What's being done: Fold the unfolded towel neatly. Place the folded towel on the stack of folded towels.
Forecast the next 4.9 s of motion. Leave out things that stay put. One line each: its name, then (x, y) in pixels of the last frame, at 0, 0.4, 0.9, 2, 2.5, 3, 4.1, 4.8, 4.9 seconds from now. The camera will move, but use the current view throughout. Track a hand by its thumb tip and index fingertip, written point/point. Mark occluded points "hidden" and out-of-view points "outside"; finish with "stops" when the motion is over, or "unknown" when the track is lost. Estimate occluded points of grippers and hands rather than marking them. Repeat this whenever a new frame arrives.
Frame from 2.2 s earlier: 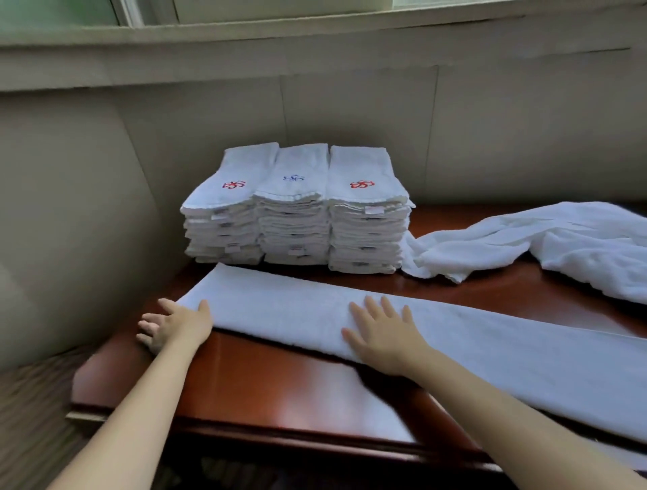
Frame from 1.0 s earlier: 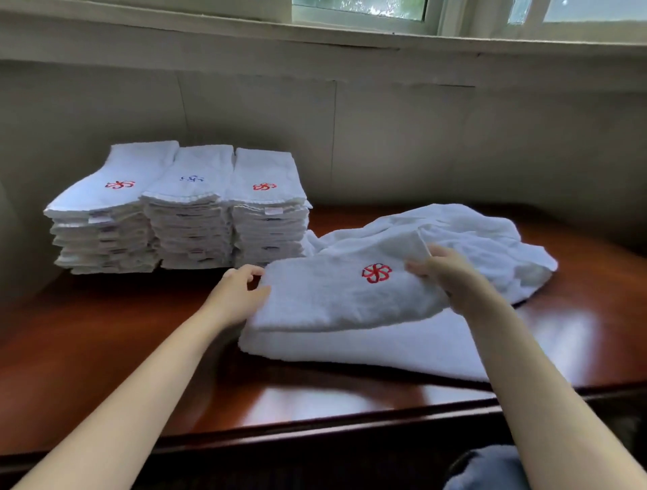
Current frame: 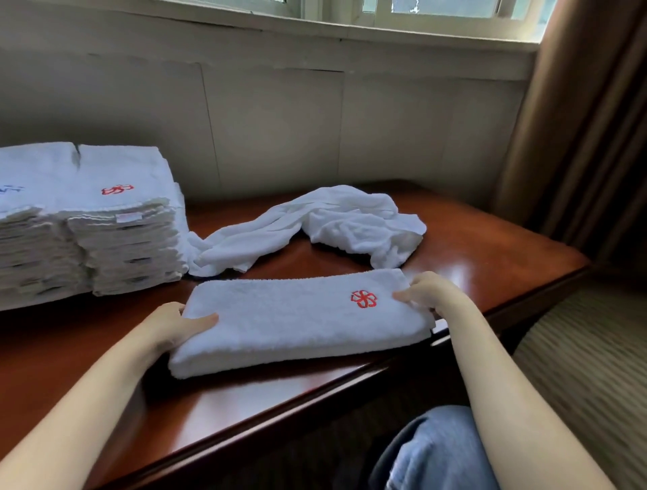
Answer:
white towel with red flower logo: (303, 318) (299, 319) (290, 305) (253, 358) (238, 373) (217, 373) outside outside outside
left hand: (220, 317)/(197, 320) (206, 311)/(204, 320) (166, 280)/(140, 285) (173, 311)/(149, 292) (163, 358)/(157, 309) (128, 354)/(127, 321) outside outside outside
right hand: (392, 295)/(408, 301) (394, 289)/(394, 267) (303, 299)/(312, 277) (269, 321)/(270, 322) (213, 296)/(213, 303) (205, 333)/(178, 304) outside outside outside

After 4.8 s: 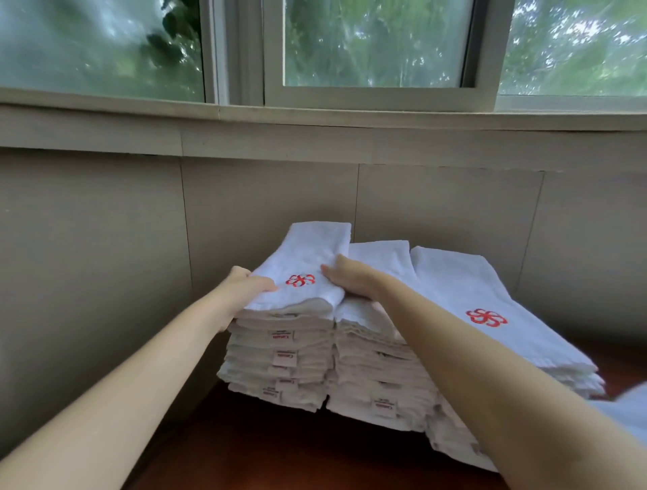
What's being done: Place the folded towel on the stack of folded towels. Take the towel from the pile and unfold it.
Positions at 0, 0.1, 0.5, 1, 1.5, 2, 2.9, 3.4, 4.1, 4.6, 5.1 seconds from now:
white towel with red flower logo: (305, 265) (307, 265) (306, 264) (291, 252) stops
white towel with blue flower logo: (625, 410) (625, 410) (625, 410) (625, 410) (625, 410) (624, 427) (508, 480) outside (516, 470) outside outside
left hand: (275, 283)/(259, 279) (275, 283)/(258, 277) (319, 300)/(315, 286) (447, 383)/(459, 379) outside outside outside outside outside outside outside
right hand: (324, 264)/(335, 263) (324, 267)/(326, 272) (318, 302)/(320, 278) outside/(619, 427) outside outside outside outside outside outside outside

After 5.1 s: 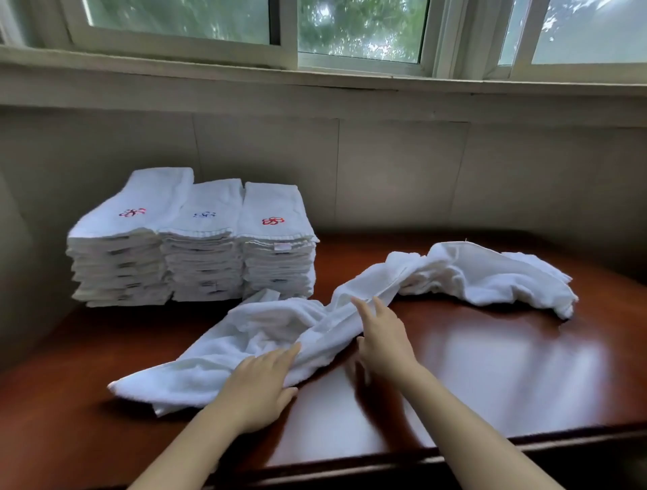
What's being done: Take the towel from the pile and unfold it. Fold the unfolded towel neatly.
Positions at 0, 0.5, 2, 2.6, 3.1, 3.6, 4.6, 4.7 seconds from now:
white towel with blue flower logo: (288, 333) (278, 346) (310, 401) (244, 400) (260, 419) (278, 412) (280, 379) (283, 373)
left hand: (300, 379)/(302, 333) (261, 362)/(266, 341) (259, 349)/(248, 350) (163, 357)/(148, 332) (287, 368)/(286, 337) (247, 327)/(255, 311) (118, 283)/(113, 280) (111, 278)/(103, 272)
right hand: (364, 335)/(354, 299) (329, 313)/(342, 326) (427, 301)/(418, 290) (363, 378)/(363, 345) (394, 400)/(423, 423) (413, 349)/(405, 324) (411, 275)/(409, 275) (412, 262)/(411, 261)

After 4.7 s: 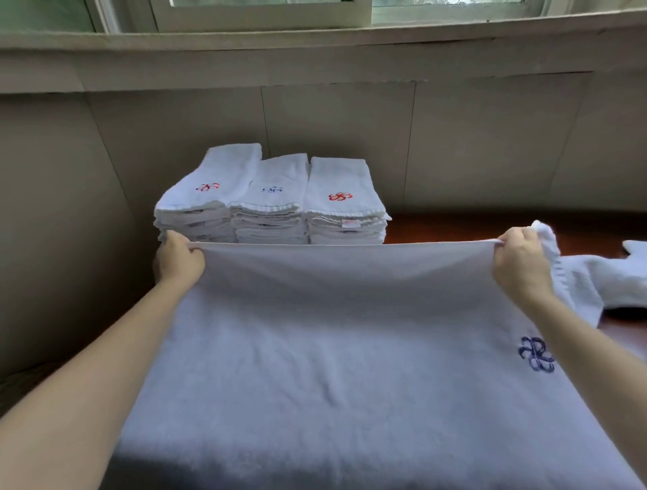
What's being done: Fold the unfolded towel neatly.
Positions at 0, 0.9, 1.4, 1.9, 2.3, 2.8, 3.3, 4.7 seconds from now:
white towel with blue flower logo: (349, 359) (346, 409) (330, 402) (347, 379) (332, 378) (339, 386) (321, 342) (341, 338)
left hand: (189, 249)/(183, 243) (137, 335)/(115, 355) (289, 336)/(272, 315) (311, 310)/(291, 293) (307, 351)/(302, 321) (276, 449)/(294, 426) (122, 326)/(137, 323) (348, 328)/(349, 302)
right hand: (507, 248)/(505, 246) (538, 352)/(535, 341) (567, 356)/(567, 362) (481, 326)/(496, 310) (490, 324)/(500, 317) (389, 489)/(369, 429) (502, 307)/(487, 300) (546, 335)/(534, 331)

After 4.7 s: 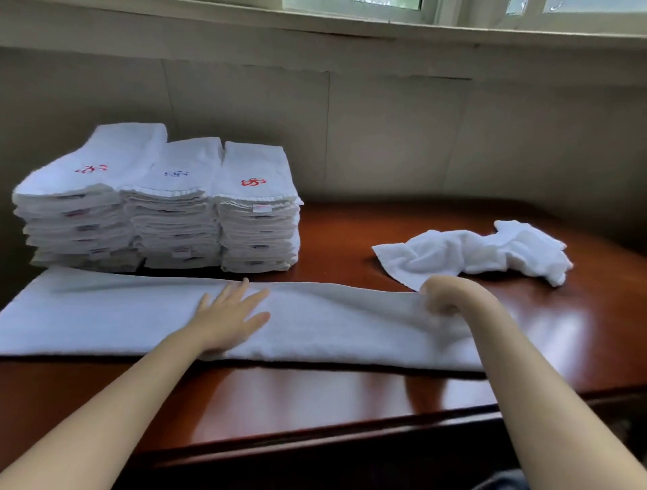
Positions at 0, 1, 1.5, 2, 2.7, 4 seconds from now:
white towel with blue flower logo: (258, 323) (251, 327) (268, 327) (259, 325) (291, 322) (383, 327)
left hand: (264, 313)/(266, 287) (267, 320)/(263, 297) (196, 304)/(191, 289) (8, 330)/outside (242, 303)/(268, 277) (308, 293)/(262, 283)
right hand: (434, 299)/(426, 297) (446, 304)/(445, 288) (261, 311)/(276, 290) (213, 328)/(221, 302) (327, 231)/(292, 261) (478, 298)/(475, 302)

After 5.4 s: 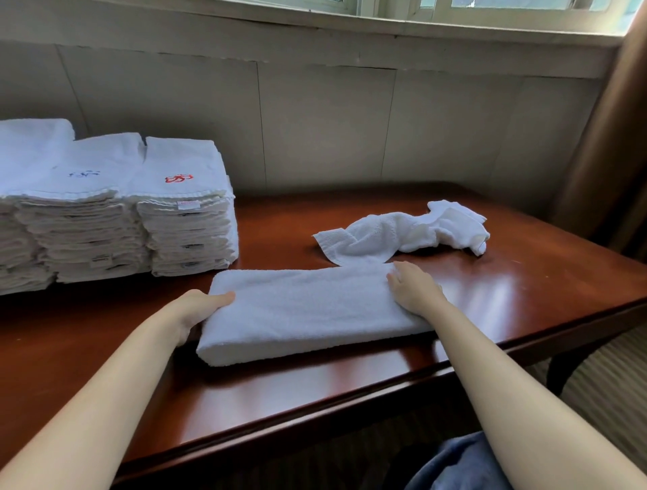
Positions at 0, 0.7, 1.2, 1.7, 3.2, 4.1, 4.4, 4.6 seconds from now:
white towel with blue flower logo: (313, 311) (320, 304) (277, 246) (258, 338) (253, 369) (260, 359) (225, 292) (151, 190)
left hand: (237, 296)/(227, 312) (226, 282)/(220, 294) (220, 233)/(238, 213) (203, 321)/(194, 328) (206, 352)/(207, 303) (228, 300)/(245, 282) (172, 221)/(185, 188) (70, 122)/(86, 86)
right hand: (392, 272)/(394, 266) (223, 360)/(236, 298) (309, 199)/(292, 210) (364, 277)/(364, 274) (308, 300)/(315, 296) (302, 325)/(286, 276) (277, 250)/(269, 172) (212, 160)/(191, 66)

